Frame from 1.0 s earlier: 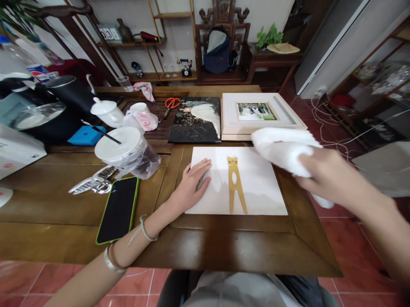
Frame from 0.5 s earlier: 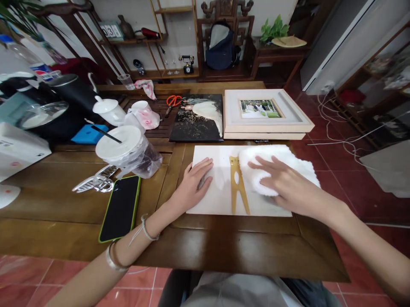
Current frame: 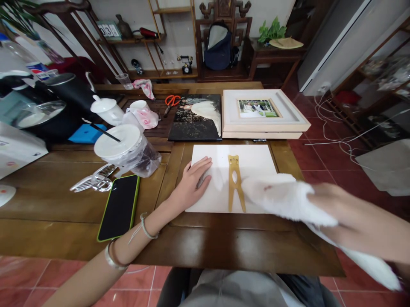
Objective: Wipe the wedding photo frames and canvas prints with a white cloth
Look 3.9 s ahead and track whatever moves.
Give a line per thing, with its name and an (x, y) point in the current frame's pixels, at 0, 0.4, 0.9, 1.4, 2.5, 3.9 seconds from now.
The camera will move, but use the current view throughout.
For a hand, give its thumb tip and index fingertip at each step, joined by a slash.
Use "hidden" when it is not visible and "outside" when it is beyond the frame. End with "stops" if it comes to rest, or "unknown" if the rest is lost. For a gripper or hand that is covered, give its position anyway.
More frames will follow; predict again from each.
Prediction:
white fluffy cloth: (295, 201) (260, 153) (268, 196) hidden (254, 219) (317, 199)
left hand: (209, 176)/(215, 165) (209, 176)/(215, 165) (209, 176)/(216, 165) (208, 176)/(215, 164) (208, 176)/(215, 165) (215, 186)/(217, 166)
right hand: (315, 205)/(303, 208) (253, 164)/(241, 162) (253, 225)/(246, 227) unknown

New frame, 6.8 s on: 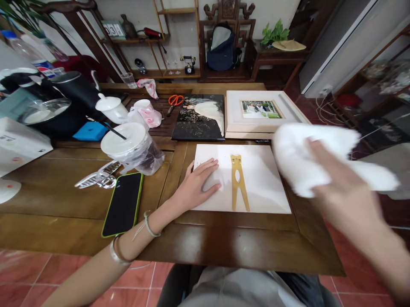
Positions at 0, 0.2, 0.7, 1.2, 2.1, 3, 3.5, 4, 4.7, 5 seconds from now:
white fluffy cloth: (317, 156) (281, 169) (280, 183) (278, 178) hidden (273, 190) (225, 151) (263, 154) (229, 173) (247, 212)
left hand: (219, 184)/(222, 168) (219, 184)/(221, 168) (219, 185)/(221, 167) (219, 185)/(222, 168) (219, 185)/(222, 167) (212, 178)/(220, 165) (211, 178)/(220, 165) (211, 178)/(220, 165) (205, 171)/(208, 151) (209, 171)/(214, 158)
right hand: (317, 197)/(306, 199) (279, 195)/(279, 204) (278, 219)/(269, 222) (280, 192)/(274, 193) unknown

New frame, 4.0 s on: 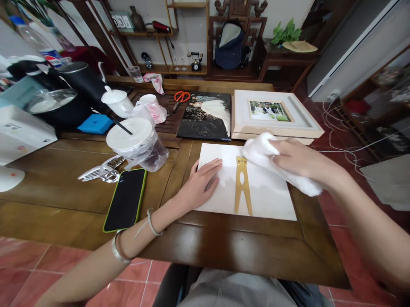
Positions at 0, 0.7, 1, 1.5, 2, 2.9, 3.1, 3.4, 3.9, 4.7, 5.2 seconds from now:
white fluffy cloth: (272, 158) (235, 175) (255, 217) (258, 169) (300, 203) (285, 198) (283, 197) (278, 169) (324, 243) (266, 216) (258, 174)
left hand: (216, 179)/(226, 167) (212, 171)/(216, 151) (215, 172)/(221, 158) (214, 172)/(222, 161) (214, 174)/(224, 161) (215, 174)/(224, 161) (215, 174)/(223, 162) (215, 174)/(224, 162) (215, 174)/(224, 162) (214, 174)/(223, 161) (212, 169)/(220, 155)
right hand: (278, 153)/(268, 154) (217, 208)/(221, 209) (278, 239)/(272, 253) (236, 190)/(235, 191) (322, 214)/(321, 232) unknown

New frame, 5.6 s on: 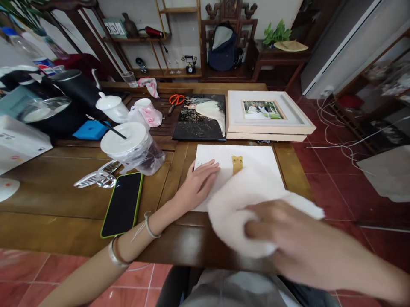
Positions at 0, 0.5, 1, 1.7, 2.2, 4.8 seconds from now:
white fluffy cloth: (250, 211) (232, 152) (280, 171) (224, 173) (295, 162) hidden
white close-up wedding photo panel with gold stand: (237, 171) (237, 171) (237, 171) (237, 171) (237, 171) (253, 196)
left hand: (213, 176)/(221, 169) (214, 179)/(222, 172) (213, 178)/(207, 160) (188, 157)/(194, 154) (194, 161)/(194, 154) (213, 238)/(211, 203)
right hand: (272, 236)/(256, 245) (229, 160)/(222, 161) (293, 186)/(286, 191) (215, 206)/(210, 204) (271, 201)/(261, 203) unknown

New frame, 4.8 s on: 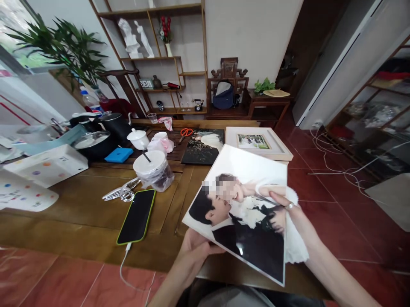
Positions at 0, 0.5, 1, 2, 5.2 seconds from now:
white close-up wedding photo panel with gold stand: (242, 207) (224, 210) (208, 213) (219, 149) hidden
dark wedding print of bride and groom: (204, 146) (204, 146) (204, 146) hidden (199, 226)
left hand: (209, 235)/(209, 213) (194, 222)/(194, 204) (179, 228)/(176, 208) (208, 170)/(202, 154) (195, 270)/(180, 249)

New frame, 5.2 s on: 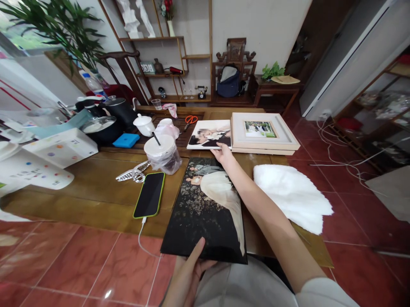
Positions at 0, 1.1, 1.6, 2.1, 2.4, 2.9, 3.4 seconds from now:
white fluffy cloth: (291, 194) (291, 194) (292, 181) (367, 180) (344, 179) (321, 180) (313, 162)
dark wedding print of bride and groom: (208, 205) (205, 206) (207, 209) (239, 203) (243, 186) (241, 181) (247, 185)
left hand: (206, 240)/(191, 224) (204, 241)/(192, 229) (193, 237)/(184, 227) (199, 194)/(199, 192) (211, 172)/(211, 175) (214, 167)/(213, 170) (219, 171)/(210, 179)

